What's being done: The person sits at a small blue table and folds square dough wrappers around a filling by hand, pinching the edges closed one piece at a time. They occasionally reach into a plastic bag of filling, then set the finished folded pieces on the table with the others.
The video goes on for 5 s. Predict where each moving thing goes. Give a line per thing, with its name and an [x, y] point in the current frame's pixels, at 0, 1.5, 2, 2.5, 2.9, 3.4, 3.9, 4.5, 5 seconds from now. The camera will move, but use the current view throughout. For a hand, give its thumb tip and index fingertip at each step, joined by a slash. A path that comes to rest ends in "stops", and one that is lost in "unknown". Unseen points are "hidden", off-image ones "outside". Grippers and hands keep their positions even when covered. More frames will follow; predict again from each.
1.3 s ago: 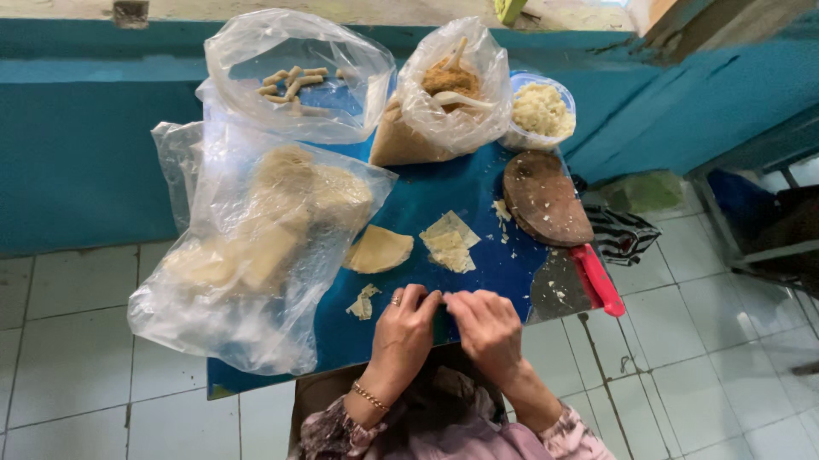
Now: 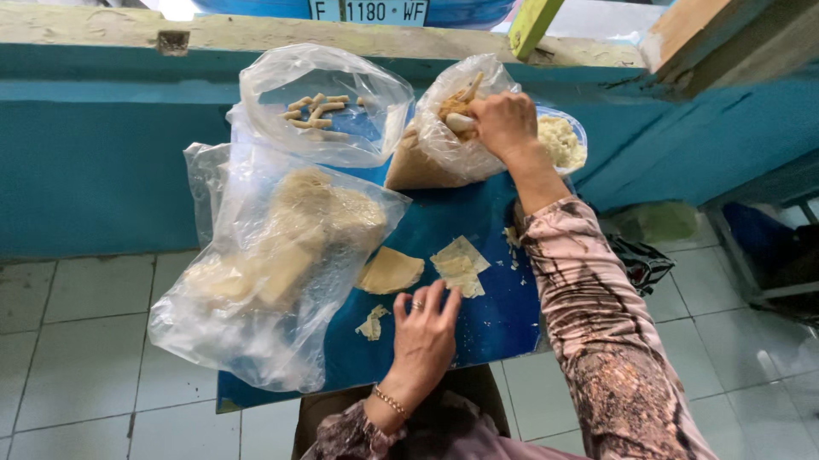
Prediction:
white plastic spoon: [462, 123] [481, 116] [485, 123] [490, 264] [476, 328] [460, 334] [486, 314] [473, 126] [473, 126]
thin dough wrapper: [462, 277] [457, 289] [452, 329] [449, 332] [446, 330] [447, 336] [447, 335] [447, 335] [440, 331]
left hand: [443, 314]/[453, 287] [456, 285]/[442, 263] [442, 334]/[430, 297] [434, 359]/[442, 343] [452, 357]/[452, 346] [427, 353]/[449, 334] [416, 336]/[423, 314] [424, 332]/[418, 332] [423, 338]/[415, 332]
right hand: [469, 121]/[470, 115] [485, 108]/[483, 108] [494, 114]/[497, 113] [511, 262]/[506, 260] [498, 327]/[495, 320] [483, 344]/[477, 331] [505, 312]/[502, 308] [484, 161]/[492, 141] [457, 343]/[466, 336]

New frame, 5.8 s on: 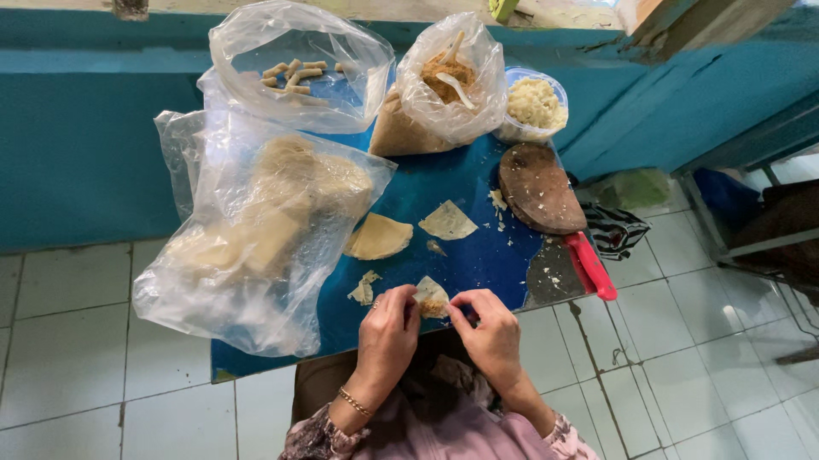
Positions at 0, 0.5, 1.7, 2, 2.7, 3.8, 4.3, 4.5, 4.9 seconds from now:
left hand: [415, 305]/[412, 291] [425, 310]/[421, 295] [425, 297]/[421, 280] [420, 293]/[415, 272] [420, 298]/[418, 298] [423, 309]/[435, 297] [422, 309]/[433, 300] [422, 306]/[432, 299] [420, 294]/[422, 288]
right hand: [450, 305]/[456, 301] [446, 314]/[446, 302] [433, 297]/[437, 287] [437, 306]/[432, 297] [435, 303]/[433, 295] [538, 143]/[517, 127] [457, 295]/[430, 283] [469, 286]/[446, 271] [444, 290]/[439, 274]

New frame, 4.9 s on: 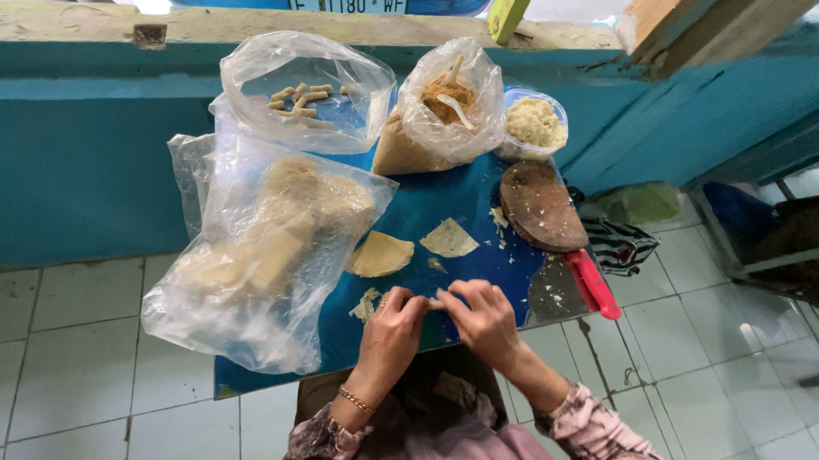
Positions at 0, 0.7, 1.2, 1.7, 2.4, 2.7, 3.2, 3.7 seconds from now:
white plastic spoon: [454, 109] [454, 109] [454, 109] [454, 109] [454, 109] [454, 108] [446, 110] [467, 141]
thin dough wrapper: [434, 304] [372, 93] [360, 117] stops
thin dough wrapper: [449, 239] [449, 239] [451, 233] [442, 232] [442, 275] [444, 284] stops
left hand: [423, 310]/[425, 304] [421, 308]/[427, 295] [429, 233]/[427, 230] [420, 239]/[418, 229] [429, 285]/[423, 282] [423, 309]/[426, 295] [438, 329]/[437, 310] [426, 320]/[421, 314]
right hand: [447, 307]/[441, 290] [415, 114]/[415, 80] [465, 236]/[470, 234] [451, 228]/[460, 223] [454, 281]/[458, 268] [466, 115]/[469, 111] [456, 110]/[451, 109] [486, 143]/[482, 139]

